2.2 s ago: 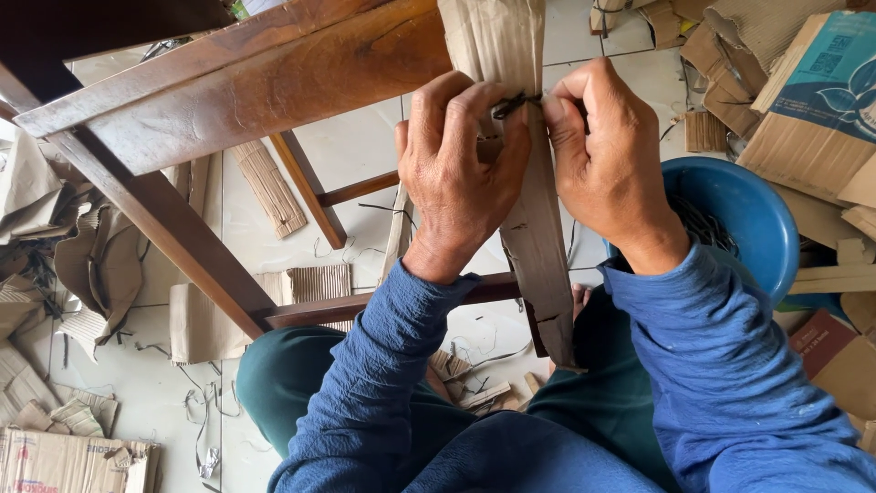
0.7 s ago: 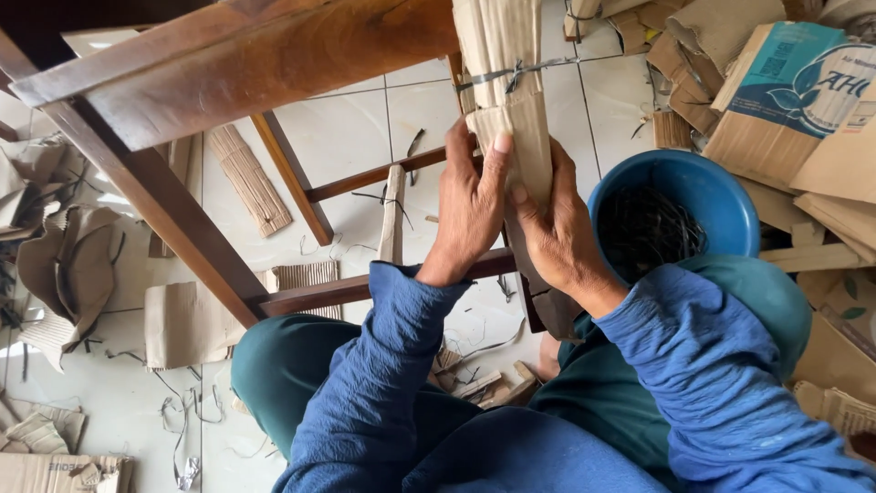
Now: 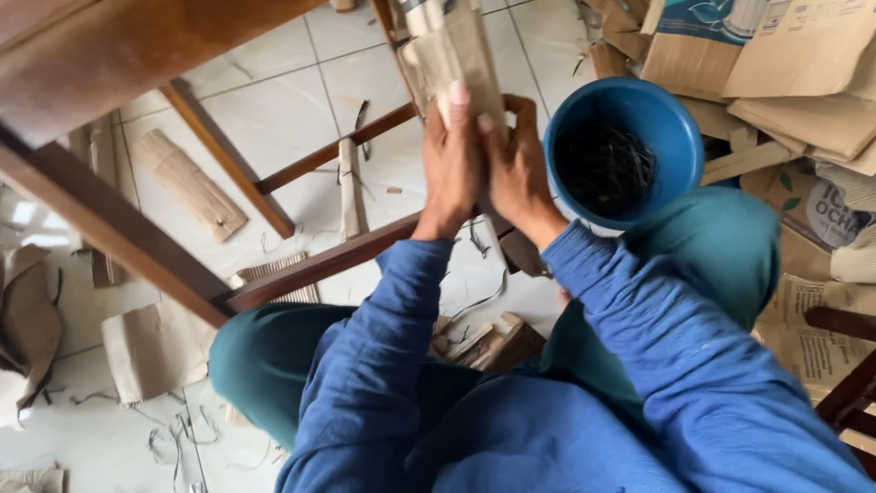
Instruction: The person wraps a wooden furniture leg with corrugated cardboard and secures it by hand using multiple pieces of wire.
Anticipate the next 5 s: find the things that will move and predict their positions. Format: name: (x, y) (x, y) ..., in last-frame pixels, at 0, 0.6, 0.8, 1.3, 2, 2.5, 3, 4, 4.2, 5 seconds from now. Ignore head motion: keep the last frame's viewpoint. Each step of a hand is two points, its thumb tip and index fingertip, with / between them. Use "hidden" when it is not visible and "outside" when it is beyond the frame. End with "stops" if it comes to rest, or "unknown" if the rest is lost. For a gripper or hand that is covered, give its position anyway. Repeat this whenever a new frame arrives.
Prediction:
corrugated cardboard strip: (468, 116) (423, 168) (444, 162) (460, 159) (454, 146) (451, 140) (455, 123) (446, 158) (448, 149) (467, 121)
bunch of grey wire ties: hidden hidden hidden hidden (645, 85) (595, 74) (640, 140) hidden hidden hidden
left hand: (459, 90)/(471, 81) (385, 152)/(400, 153) (398, 152)/(430, 155) (419, 165)/(441, 155) (429, 137)/(441, 129) (413, 128)/(440, 137) (451, 146)/(439, 126) (437, 190)/(430, 198) (440, 184)/(437, 182) (451, 144)/(444, 140)
right hand: (486, 118)/(496, 108) (502, 157)/(462, 164) (581, 126)/(574, 127) (624, 188)/(626, 194) (643, 46)/(630, 61) (590, 43)/(574, 69) (641, 81)/(628, 100) (574, 125)/(575, 132) (591, 101)/(585, 111) outside

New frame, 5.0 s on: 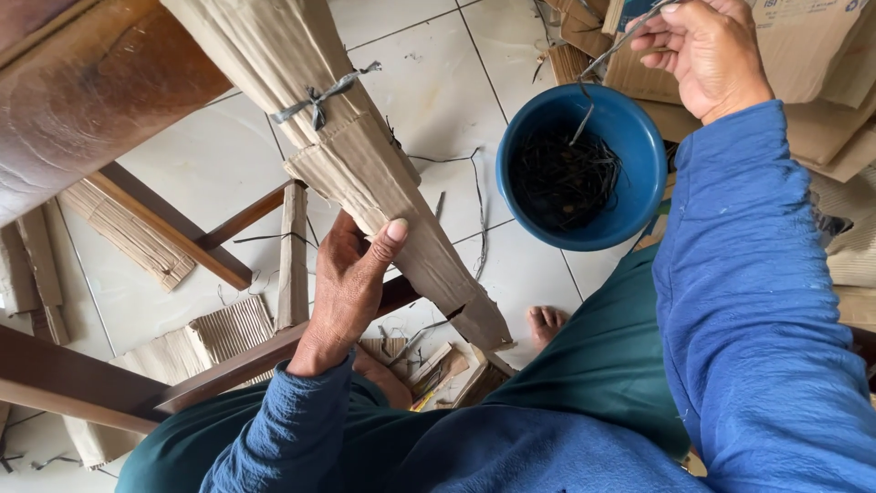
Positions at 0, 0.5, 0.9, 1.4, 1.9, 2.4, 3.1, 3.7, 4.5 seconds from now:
dark grey wire tie: (613, 48) (589, 68) (477, 109) (385, 142) (286, 178) (397, 170) (414, 192) (397, 188) (374, 205)
left hand: (400, 223)/(396, 206) (402, 228)/(395, 207) (377, 206)/(392, 195) (370, 197)/(387, 205) (296, 197)/(317, 200) (319, 224)/(321, 213) (398, 208)/(404, 191) (392, 196)/(393, 192) (355, 211)/(337, 190)
right hand: (667, 11)/(657, 10) (635, 25)/(614, 16) (482, 91)/(474, 100) (389, 177)/(372, 180) (428, 154)/(435, 174) (455, 161)/(467, 162) (401, 225)/(418, 203) (412, 181)/(410, 183) (391, 189)/(400, 193)

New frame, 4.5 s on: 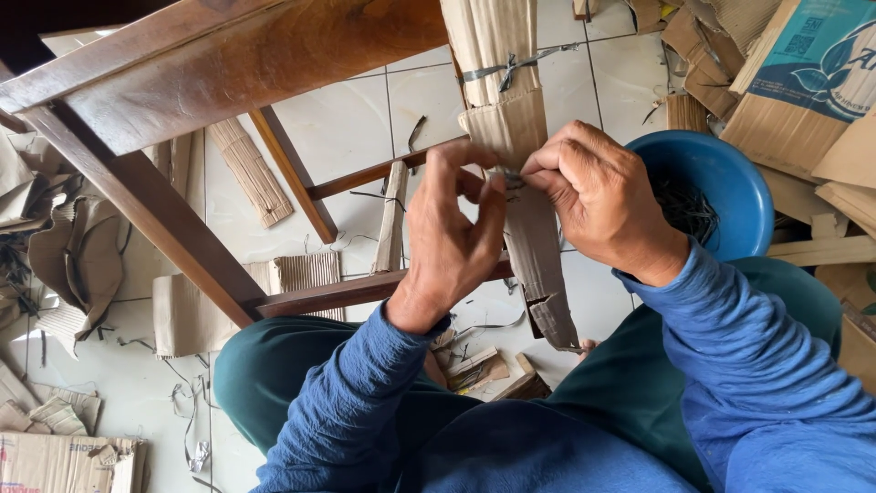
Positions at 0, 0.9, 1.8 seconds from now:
left hand: (495, 176)/(488, 154) (486, 187)/(482, 199) (508, 194)/(511, 214)
right hand: (529, 167)/(531, 175) (547, 163)/(558, 188) (549, 133)/(542, 168)

